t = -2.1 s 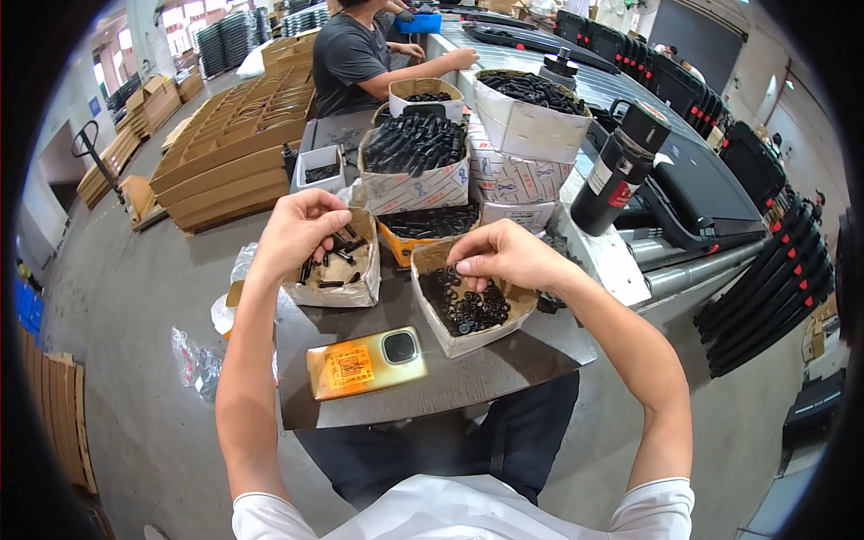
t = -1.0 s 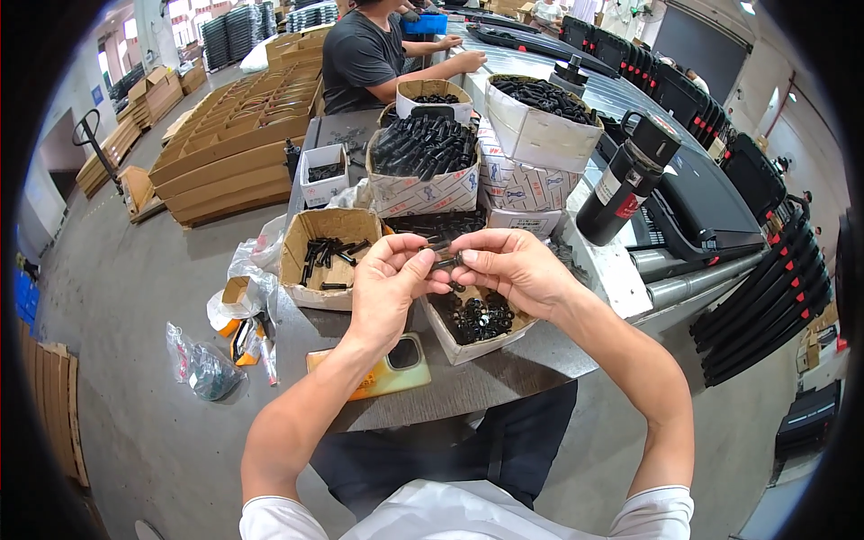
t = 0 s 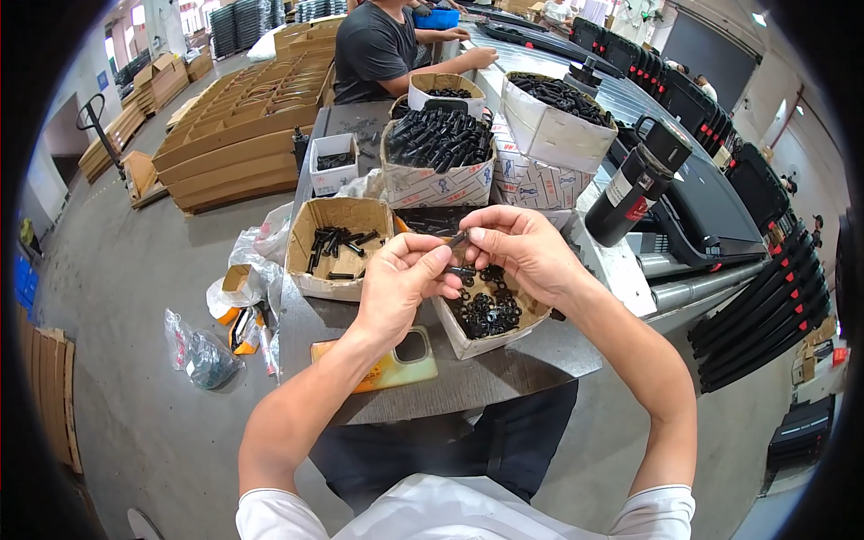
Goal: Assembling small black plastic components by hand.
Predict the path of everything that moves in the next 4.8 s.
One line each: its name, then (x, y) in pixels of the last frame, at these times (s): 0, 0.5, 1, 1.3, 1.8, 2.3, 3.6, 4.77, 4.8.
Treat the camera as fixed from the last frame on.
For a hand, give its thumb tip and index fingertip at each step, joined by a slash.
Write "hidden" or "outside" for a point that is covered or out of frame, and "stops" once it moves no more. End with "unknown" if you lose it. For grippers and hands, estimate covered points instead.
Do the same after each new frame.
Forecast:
pair of black bolts: (455, 256) (453, 253) (445, 251) (437, 249) (408, 250) (420, 258) (453, 272) (437, 258) (434, 257)
small black washers: hidden hidden hidden hidden hidden hidden (478, 252) (452, 234) (449, 236)
left hand: (441, 249)/(442, 244) (437, 246)/(440, 242) (431, 243)/(437, 241) (419, 239)/(424, 235) (394, 238)/(400, 228) (402, 245)/(407, 234) (436, 256)/(439, 253) (416, 246)/(423, 246) (415, 246)/(422, 246)
right hand: (476, 231)/(463, 226) (472, 220)/(461, 218) (467, 220)/(457, 221) (475, 228)/(468, 230) (492, 279)/(487, 273) (450, 296)/(448, 288) (488, 244)/(472, 238) (467, 237)/(458, 234) (467, 241)/(459, 237)

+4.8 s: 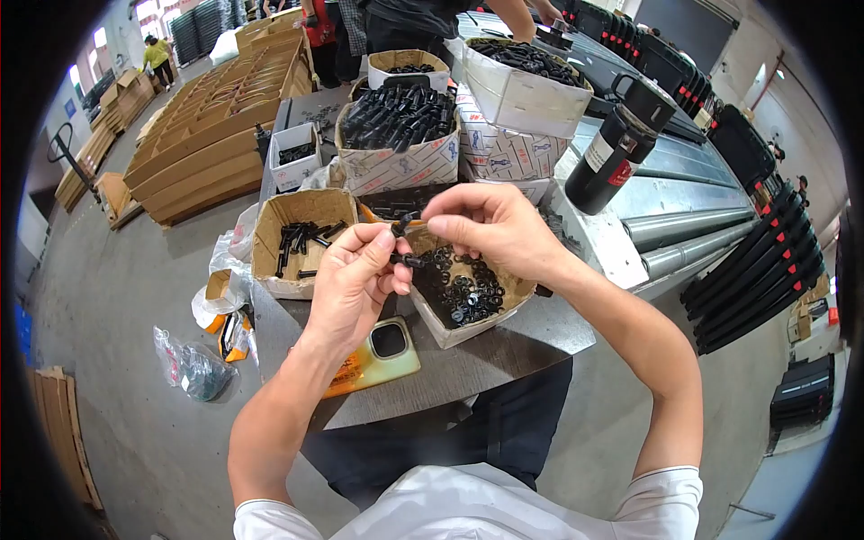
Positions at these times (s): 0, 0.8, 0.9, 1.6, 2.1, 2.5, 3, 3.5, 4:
pair of black bolts: (406, 243) (418, 250) (412, 245) (407, 240) (401, 242) (401, 225) (377, 104) (370, 116) hidden
small black washers: (420, 219) (441, 253) (442, 235) (419, 232) (403, 240) (401, 226) hidden hidden hidden
left hand: (384, 233)/(392, 232) (390, 235)/(395, 230) (387, 234)/(391, 228) (381, 230)/(385, 225) (376, 230)/(380, 224) (387, 231)/(387, 225) (414, 243)/(421, 225) (392, 236)/(402, 221) (310, 246)/(323, 229)
right hand: (440, 222)/(432, 218) (451, 251)/(450, 243) (448, 237)/(446, 232) (432, 230)/(420, 224) (415, 241)/(409, 227) (413, 222)/(405, 206) (374, 98)/(369, 94) (373, 119)/(372, 111) (450, 249)/(446, 234)

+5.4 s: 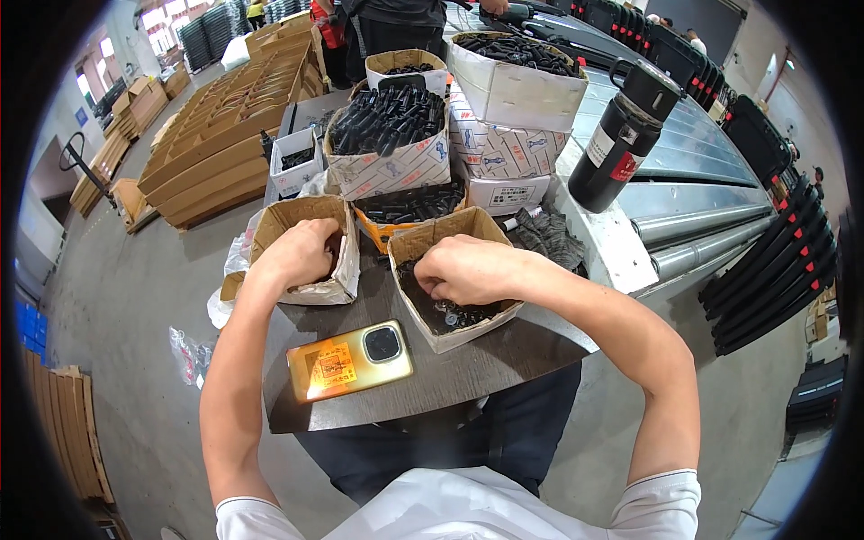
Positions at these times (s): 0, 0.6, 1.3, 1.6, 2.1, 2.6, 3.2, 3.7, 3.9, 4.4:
pair of black bolts: (332, 246) (337, 222) (415, 242) (416, 235) (426, 240) (419, 236) (418, 235) (413, 231) (413, 233) (403, 228)
small black washers: hidden hidden (437, 232) (434, 227) (439, 233) (430, 223) (425, 217) (419, 218) (422, 213) (405, 208)
left hand: (328, 252)/(331, 240) (336, 216)/(344, 207) (401, 238)/(401, 239) (399, 231)/(401, 235) (408, 235)/(411, 238) (398, 227)/(407, 234) (397, 226)/(403, 235) (394, 221)/(400, 231) (392, 221)/(399, 231) (382, 220)/(390, 226)
right hand: (443, 299)/(432, 288) (438, 294)/(431, 287) (450, 228)/(434, 226) (449, 219)/(433, 217) (446, 233)/(431, 229) (441, 223)/(429, 218) (439, 214)/(430, 203) (439, 210)/(420, 203) (437, 210)/(419, 199) (426, 210)/(413, 185)

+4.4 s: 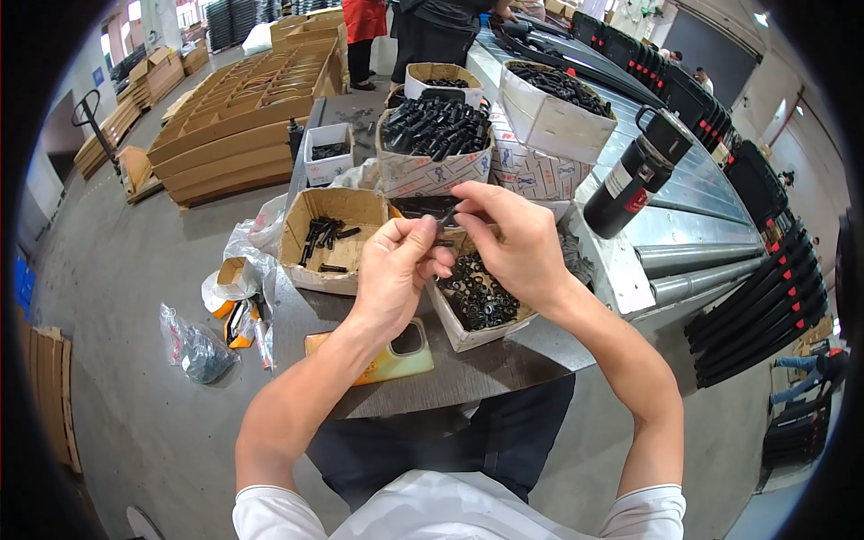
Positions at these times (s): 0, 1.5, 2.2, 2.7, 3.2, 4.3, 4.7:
pair of black bolts: (444, 231) (454, 229) (455, 233) (454, 235) (462, 236) (446, 220) (449, 224)
small black washers: (454, 212) (448, 224) (439, 224) (442, 225) (448, 228) hidden hidden
black ring washer: hidden hidden hidden (495, 265) (489, 250) (459, 228) (449, 234)
left hand: (427, 220)/(432, 227) (439, 237)/(440, 219) (431, 234)/(431, 213) (435, 235)/(438, 217) (445, 236)/(446, 222) (429, 225)/(428, 214) (434, 230)/(433, 219)
right hand: (471, 216)/(466, 192) (473, 228)/(463, 205) (493, 312)/(502, 300) (498, 262)/(487, 265) (500, 247)/(489, 244) (474, 232)/(471, 218) (466, 238)/(466, 223)

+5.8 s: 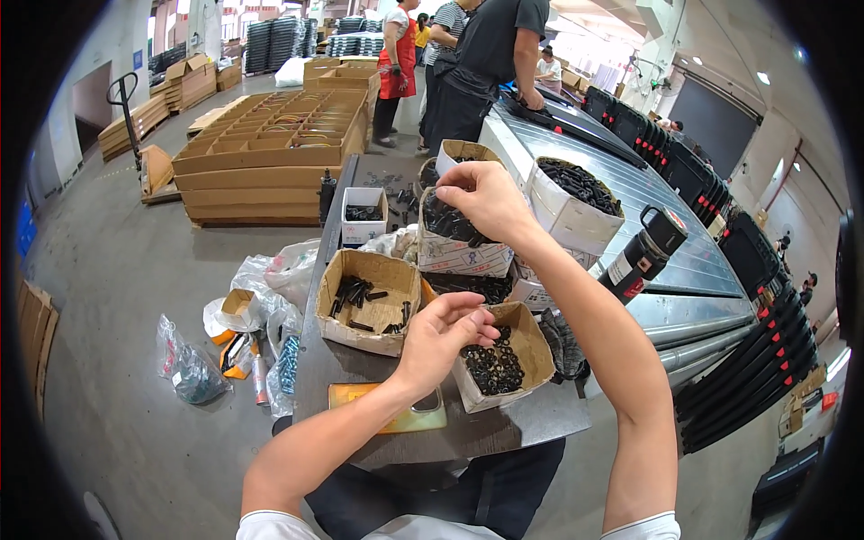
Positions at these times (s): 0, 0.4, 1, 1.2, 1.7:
left hand: (476, 313)/(479, 299) (479, 314)/(484, 302) (352, 282)/(360, 270) (356, 298)/(362, 289) (383, 303)/(391, 299)
right hand: (442, 194)/(443, 190) (441, 206)/(441, 202) (443, 201)/(442, 195) (470, 220)/(468, 212) (526, 341)/(526, 332)

